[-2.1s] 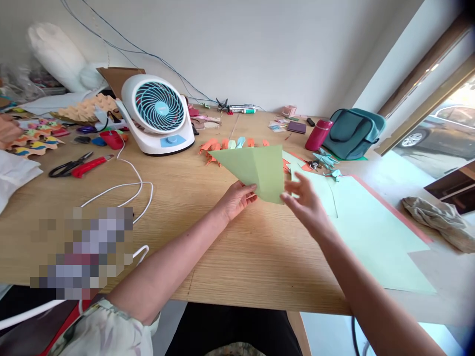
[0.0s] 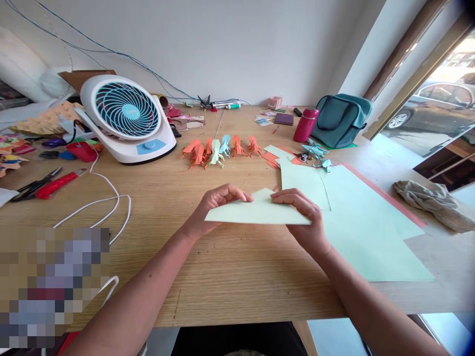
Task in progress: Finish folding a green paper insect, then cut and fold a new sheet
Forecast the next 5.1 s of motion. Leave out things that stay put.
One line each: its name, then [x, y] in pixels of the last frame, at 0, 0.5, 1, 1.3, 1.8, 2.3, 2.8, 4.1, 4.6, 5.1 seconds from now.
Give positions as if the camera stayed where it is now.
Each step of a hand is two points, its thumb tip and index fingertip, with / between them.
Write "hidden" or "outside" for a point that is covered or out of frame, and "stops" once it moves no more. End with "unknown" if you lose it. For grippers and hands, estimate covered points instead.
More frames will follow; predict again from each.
folded light green paper sheet: [258, 211] [252, 246] [252, 254] [252, 252] [251, 256] [251, 254] [252, 251] [258, 242] stops
left hand: [244, 207]/[244, 203] [226, 248]/[249, 238] [213, 258]/[238, 251] [214, 264]/[236, 251] [216, 279]/[232, 250] [214, 275]/[232, 249] [220, 282]/[231, 252] [242, 239]/[235, 245] [246, 237]/[243, 239] [251, 235]/[255, 234]
right hand: [278, 208]/[272, 204] [287, 255]/[261, 239] [286, 272]/[265, 253] [286, 273]/[264, 254] [284, 273]/[264, 252] [283, 271]/[266, 251] [285, 271]/[266, 251] [269, 243]/[266, 227] [270, 241]/[265, 234] [268, 239]/[262, 234]

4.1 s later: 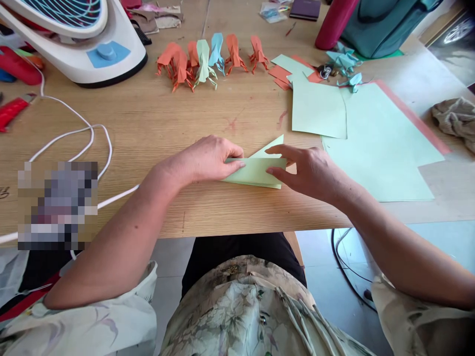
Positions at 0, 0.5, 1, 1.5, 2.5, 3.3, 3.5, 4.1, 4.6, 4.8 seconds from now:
folded light green paper sheet: [258, 169] [256, 169] [259, 169] [258, 161] [265, 165] [262, 167] [260, 167] [254, 162] [242, 120] [262, 101]
left hand: [241, 166]/[233, 174] [246, 166]/[242, 169] [251, 162]/[255, 163] [249, 193]/[267, 185] [249, 194]/[266, 182] [245, 185]/[259, 183] [244, 185]/[260, 184] [239, 174]/[255, 157] [226, 131]/[234, 115] [232, 98]/[239, 71]
right hand: [271, 170]/[268, 155] [272, 169]/[267, 162] [269, 168]/[263, 164] [270, 167]/[264, 163] [291, 186]/[282, 187] [277, 188]/[277, 192] [277, 189]/[278, 192] [271, 162]/[269, 165] [255, 116]/[253, 108] [287, 74]/[281, 81]

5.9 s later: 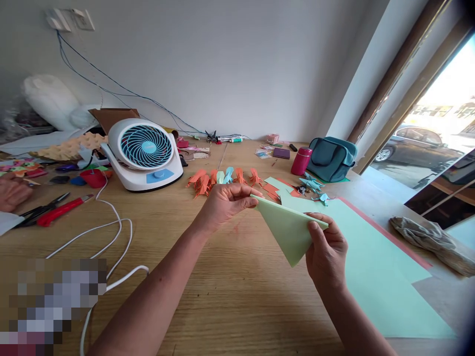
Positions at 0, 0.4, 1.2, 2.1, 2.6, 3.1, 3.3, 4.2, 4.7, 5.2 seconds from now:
folded light green paper sheet: [289, 227] [291, 230] [286, 242] [287, 240] [288, 240] [287, 243] [287, 250] [289, 245] [283, 241] [274, 219]
left hand: [262, 204]/[261, 198] [263, 204]/[261, 199] [281, 230]/[279, 223] [277, 230]/[275, 225] [278, 231]/[277, 226] [281, 231]/[279, 231] [284, 233]/[281, 233] [284, 230]/[281, 236] [279, 228]/[275, 234] [263, 203]/[257, 173]
right hand: [309, 221]/[308, 218] [310, 221]/[308, 218] [298, 229]/[297, 225] [302, 225]/[300, 222] [303, 227]/[300, 228] [298, 231]/[297, 234] [297, 232]/[294, 236] [300, 233]/[298, 233] [291, 233]/[288, 234] [302, 224]/[302, 230]

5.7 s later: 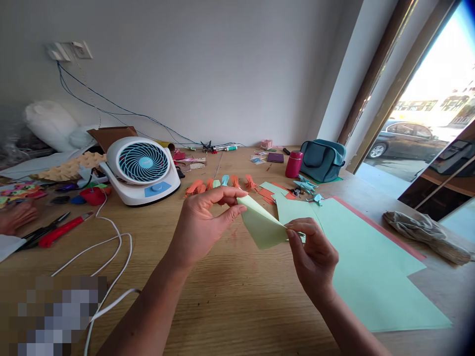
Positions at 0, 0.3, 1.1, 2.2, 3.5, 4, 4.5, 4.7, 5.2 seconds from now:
folded light green paper sheet: [261, 223] [262, 223] [263, 224] [261, 231] [266, 241] [261, 239] [259, 243] [255, 247] [254, 252]
left hand: [244, 206]/[246, 196] [242, 208]/[244, 204] [243, 213]/[246, 214] [256, 230]/[264, 229] [265, 238]/[264, 240] [261, 227]/[258, 218] [259, 223]/[257, 222] [259, 220]/[254, 222] [266, 230]/[263, 232]
right hand: [290, 232]/[287, 233] [290, 232]/[288, 233] [277, 243]/[280, 225] [279, 237]/[271, 233] [275, 241]/[271, 240] [280, 237]/[277, 244] [277, 239]/[276, 248] [274, 241]/[272, 248] [272, 241]/[272, 250]

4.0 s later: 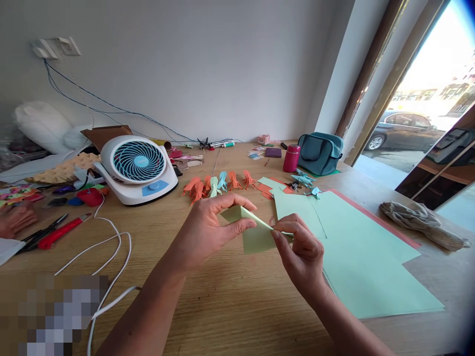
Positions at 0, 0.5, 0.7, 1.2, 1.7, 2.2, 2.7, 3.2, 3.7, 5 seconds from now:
folded light green paper sheet: [256, 233] [254, 237] [250, 241] [249, 246] [250, 247] [249, 247] [248, 250] [250, 250] [250, 252] [242, 260]
left hand: [256, 221]/[253, 212] [253, 217]/[251, 216] [253, 215]/[248, 217] [260, 224]/[258, 226] [262, 229]/[258, 231] [263, 233]/[258, 233] [260, 239]/[257, 239] [259, 237]/[258, 240] [257, 234]/[250, 236] [255, 223]/[257, 226]
right hand: [275, 231]/[273, 238] [272, 233]/[271, 241] [269, 234]/[267, 241] [267, 234]/[268, 244] [266, 235]/[265, 243] [264, 236]/[263, 243] [262, 240]/[260, 247] [264, 239]/[263, 245] [264, 239]/[263, 247] [259, 237]/[262, 251]

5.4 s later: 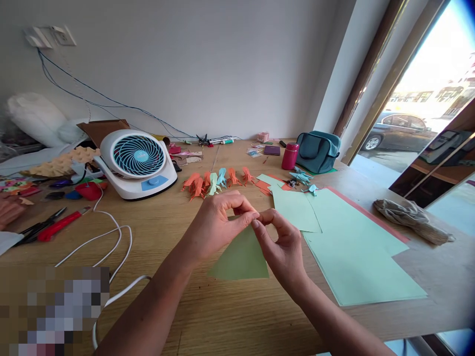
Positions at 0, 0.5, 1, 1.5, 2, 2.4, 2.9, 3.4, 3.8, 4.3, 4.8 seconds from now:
folded light green paper sheet: [243, 254] [233, 246] [221, 244] [220, 247] [231, 245] [247, 228] [248, 220] [251, 214] [253, 219] [268, 231] [268, 223]
left hand: [254, 211]/[254, 221] [240, 198]/[236, 210] [230, 191]/[228, 198] [229, 192]/[228, 198] [245, 196]/[242, 192] [254, 216]/[254, 213] [254, 207]/[254, 204] [260, 219]/[260, 215] [256, 208]/[254, 216] [264, 217]/[276, 223] [262, 204]/[260, 219]
right hand: [256, 222]/[255, 231] [252, 227]/[253, 238] [248, 251]/[255, 268] [260, 256]/[262, 266] [251, 248]/[256, 262] [276, 232]/[263, 242] [262, 241]/[259, 251] [266, 237]/[261, 250] [267, 236]/[268, 256] [284, 226]/[266, 222] [275, 231]/[271, 239]

